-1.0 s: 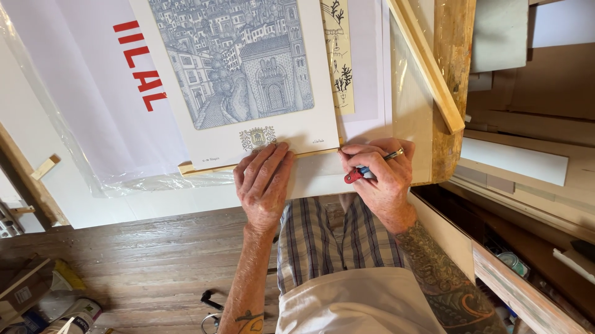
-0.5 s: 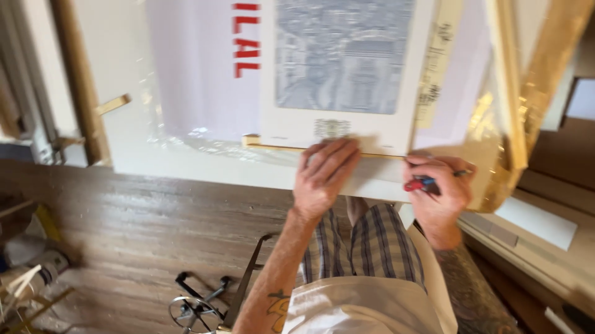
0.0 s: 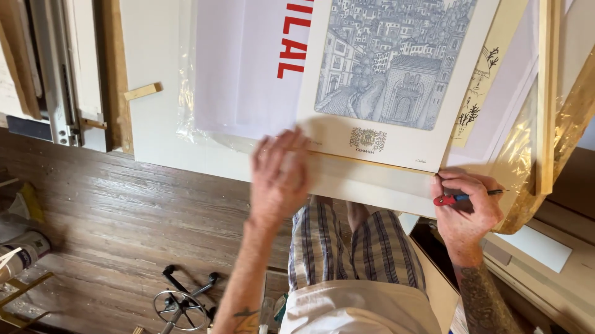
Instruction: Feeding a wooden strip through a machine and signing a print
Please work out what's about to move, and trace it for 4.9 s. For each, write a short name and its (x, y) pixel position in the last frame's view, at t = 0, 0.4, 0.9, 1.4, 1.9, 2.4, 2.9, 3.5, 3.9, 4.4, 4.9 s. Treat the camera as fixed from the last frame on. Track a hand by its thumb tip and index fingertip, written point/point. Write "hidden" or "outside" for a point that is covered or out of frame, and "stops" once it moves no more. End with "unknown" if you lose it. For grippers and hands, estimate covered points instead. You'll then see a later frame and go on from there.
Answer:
red and blue pen: (460, 198) (459, 196) (458, 196) (462, 198) (468, 197) (468, 196) (468, 196) (463, 196) (466, 205) (304, 117) (295, 100)
left hand: (311, 158)/(312, 138) (289, 148)/(289, 128) (292, 146)/(296, 133) (293, 148)/(299, 141) (297, 145)/(305, 139) (297, 144)/(306, 139) (298, 143)/(306, 138) (296, 144)/(303, 137) (331, 169)/(334, 155) (322, 163)/(323, 146) (317, 165)/(323, 148)
right hand: (435, 174)/(445, 182) (435, 173)/(444, 183) (435, 172)/(443, 186) (441, 172)/(450, 185) (449, 171)/(455, 185) (448, 171)/(455, 184) (447, 172)/(455, 189) (445, 171)/(449, 186) (440, 179)/(447, 186) (296, 126)/(292, 124) (292, 112)/(290, 112)

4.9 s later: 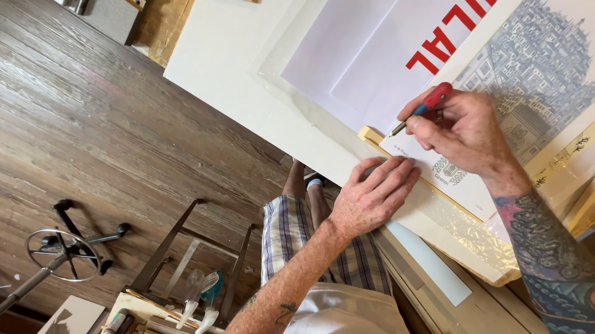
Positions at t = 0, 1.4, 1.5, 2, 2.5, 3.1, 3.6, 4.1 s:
red and blue pen: (421, 109) (399, 117) (397, 119) (402, 115) (402, 116) (400, 117) (418, 111) (561, 224)
right hand: (411, 120)/(403, 117) (390, 127)/(390, 126) (389, 129)/(387, 126) (393, 127)/(392, 126) (394, 126)/(391, 126) (393, 126)/(392, 126) (409, 122)/(405, 121) (552, 206)/(557, 196)

